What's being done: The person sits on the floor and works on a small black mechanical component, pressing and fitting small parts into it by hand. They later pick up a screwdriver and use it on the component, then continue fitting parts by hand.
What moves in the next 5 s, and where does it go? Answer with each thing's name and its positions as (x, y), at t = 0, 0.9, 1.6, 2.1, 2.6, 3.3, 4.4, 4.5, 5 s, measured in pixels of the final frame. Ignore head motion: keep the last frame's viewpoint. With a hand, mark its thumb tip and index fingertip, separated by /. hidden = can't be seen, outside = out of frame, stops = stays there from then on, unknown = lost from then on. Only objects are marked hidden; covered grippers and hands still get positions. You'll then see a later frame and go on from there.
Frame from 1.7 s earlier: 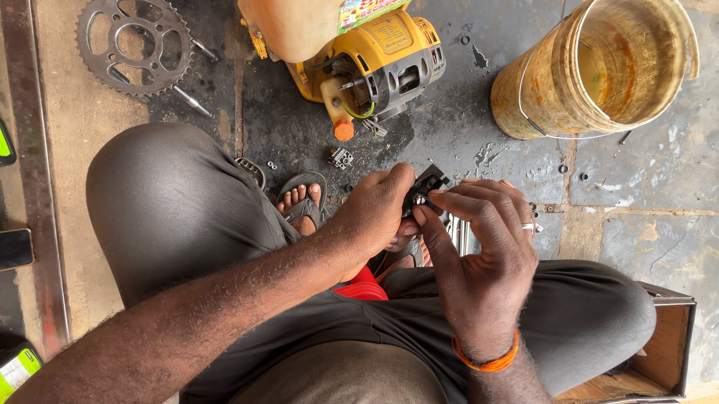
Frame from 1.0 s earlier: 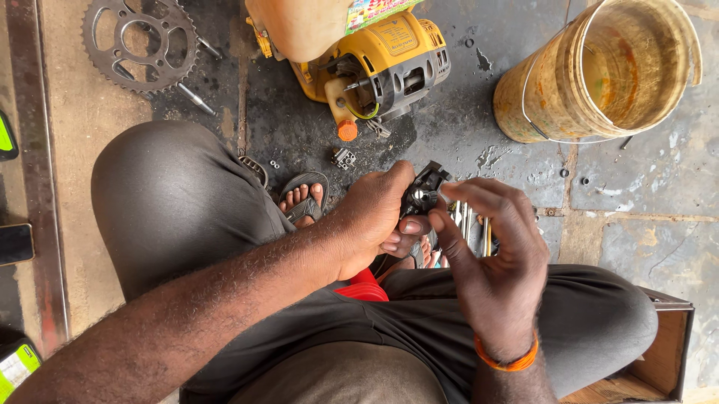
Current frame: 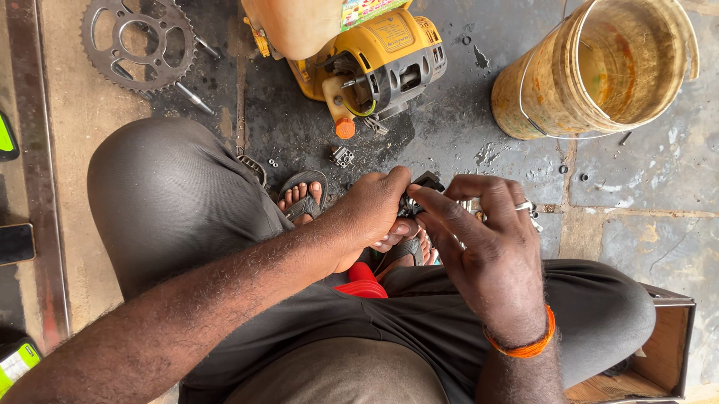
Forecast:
right hand: (425, 226)/(417, 186) (426, 233)/(409, 199) (431, 227)/(415, 193) (430, 232)/(422, 202) (431, 227)/(432, 198) (428, 232)/(430, 200) (432, 234)/(424, 204) (432, 237)/(423, 203) (437, 213)/(459, 169)

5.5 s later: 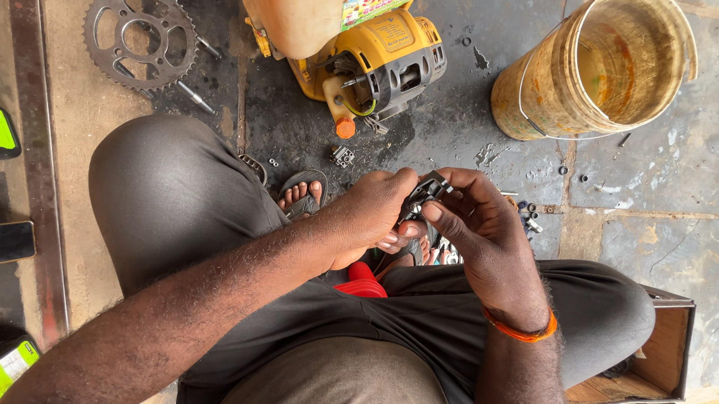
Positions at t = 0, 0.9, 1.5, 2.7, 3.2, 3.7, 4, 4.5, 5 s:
black plastic carburetor throttle cover: (424, 196) (425, 188) (424, 186) (413, 170) (423, 162) (444, 156) (448, 153) (453, 159) (464, 172)
left hand: (418, 180)/(419, 212) (419, 169)/(433, 199) (416, 167)/(430, 201) (402, 153)/(418, 181) (406, 149)/(427, 175) (420, 148)/(445, 167) (427, 152)/(455, 163) (433, 157)/(449, 176) (427, 161)/(440, 174)
right hand: (433, 211)/(434, 179) (444, 199)/(434, 164) (429, 201)/(435, 158) (398, 209)/(414, 177) (406, 201)/(430, 171) (427, 192)/(455, 167) (438, 190)/(462, 162) (449, 198)/(469, 172) (444, 207)/(478, 189)

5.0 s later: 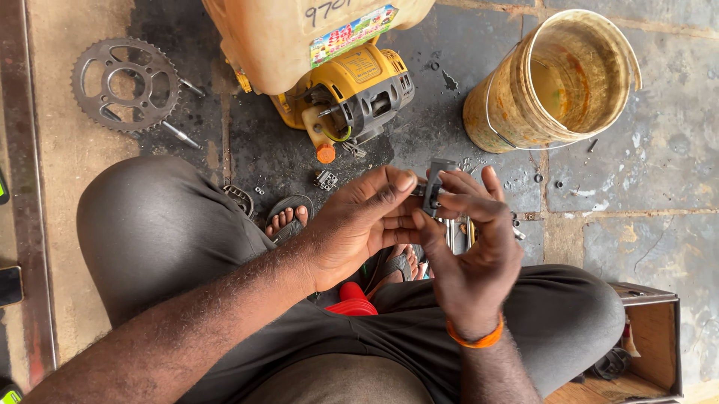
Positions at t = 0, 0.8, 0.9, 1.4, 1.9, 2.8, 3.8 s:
black plastic carburetor throttle cover: (434, 186) (431, 179) (440, 173) (459, 165) (457, 172) (480, 153) (477, 162)
small metal carburetor body: (326, 181) (326, 181) (326, 181) (326, 181) (326, 181) (326, 181) (355, 187)
left hand: (399, 179)/(413, 190) (358, 156)/(371, 172) (356, 139)/(363, 148) (92, 100)/(123, 102) (93, 118)/(147, 114) (337, 212)/(309, 197) (368, 194)/(363, 170)
right hand: (419, 220)/(448, 201) (421, 207)/(450, 191) (439, 202)/(458, 185) (474, 192)/(474, 175) (479, 198)/(463, 176) (490, 177)/(497, 165) (462, 191)/(494, 177)

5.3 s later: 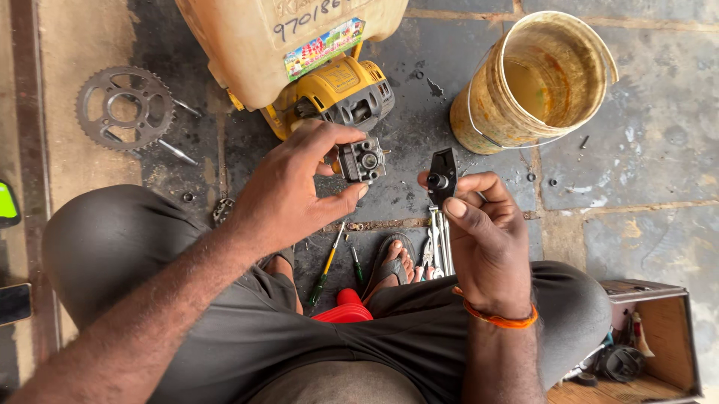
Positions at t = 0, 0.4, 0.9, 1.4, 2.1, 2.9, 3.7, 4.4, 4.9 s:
black plastic carburetor throttle cover: (442, 178) (429, 176) (419, 172) (413, 174) (415, 174) (409, 174) (386, 180) (379, 186) (368, 166)
small metal carburetor body: (362, 160) (359, 160) (363, 169) (367, 172) (373, 176) (378, 178) (363, 180) (354, 182) (342, 161)
left hand: (359, 190)/(358, 138) (358, 181)/(367, 143) (360, 197)/(369, 147) (365, 197)/(371, 142) (373, 201)/(378, 145) (376, 204)/(383, 148) (379, 187)/(395, 163) (366, 196)/(389, 168) (358, 181)/(379, 151)
right hand: (454, 206)/(462, 188) (426, 207)/(446, 186) (410, 202)/(435, 187) (404, 205)/(429, 186) (407, 203)/(432, 189) (401, 209)/(421, 189) (375, 213)/(393, 189) (364, 233)/(406, 185) (432, 176)/(431, 170)

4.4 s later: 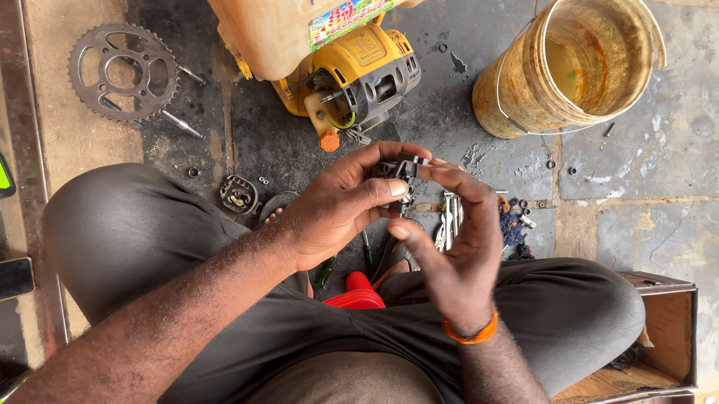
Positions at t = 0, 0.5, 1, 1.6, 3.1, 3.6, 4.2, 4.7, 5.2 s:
black plastic carburetor throttle cover: (410, 180) (403, 158) (309, 97) (353, 142) (391, 166) (388, 165) (389, 162) stops
small metal carburetor body: (388, 176) (380, 156) (281, 98) (327, 138) (367, 161) stops
small brass screw: hidden hidden hidden hidden (400, 179) (395, 177) (393, 175) (420, 162) (419, 164)
left hand: (397, 190)/(421, 159) (393, 175)/(414, 141) (305, 97)/(312, 82) (336, 158)/(380, 120) (385, 173)/(404, 145) (383, 171)/(402, 146) (382, 166)/(402, 142) stops
right hand: (391, 230)/(441, 181) (464, 169)/(462, 161) (356, 195)/(360, 191) (324, 184)/(334, 170) (419, 188)/(411, 171) (406, 190)/(403, 171) (399, 188)/(402, 165) (431, 167)/(430, 148) (431, 173)/(431, 157)

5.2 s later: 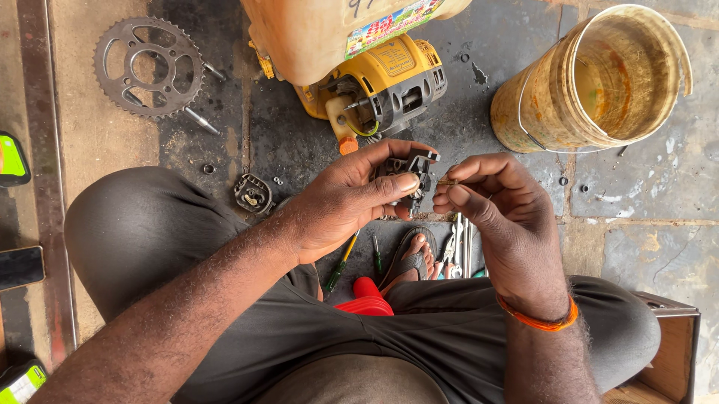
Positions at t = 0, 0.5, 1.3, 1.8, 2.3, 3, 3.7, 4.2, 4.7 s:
black plastic carburetor throttle cover: (420, 177) (422, 179) (419, 177) (418, 178) (420, 181) (422, 179) (391, 145) (398, 136) (390, 127)
small metal carburetor body: (395, 172) (397, 173) (395, 173) (395, 173) (397, 174) (397, 174) (363, 148) (369, 135) (363, 125)
small brass screw: (447, 183) (430, 191) (427, 189) (424, 192) hidden hidden (397, 155) (406, 147) hidden
yellow and green screwdriver: (345, 257) (345, 257) (345, 257) (345, 257) (345, 257) (345, 257) (345, 257) (323, 277) (404, 192)
left hand: (410, 180)/(431, 160) (408, 178)/(432, 158) (410, 178)/(428, 161) (416, 182)/(433, 159) (415, 179)/(431, 161) (418, 182)/(431, 161) (385, 145)/(393, 133) (386, 140)/(401, 118) (384, 131)/(396, 107)
right hand: (459, 193)/(460, 176) (441, 208)/(444, 184) (431, 201)/(436, 180) (429, 203)/(439, 191) (426, 195)/(435, 196) (431, 195)/(433, 191) (360, 240)/(382, 234) (326, 249)/(338, 248) (393, 190)/(392, 197)

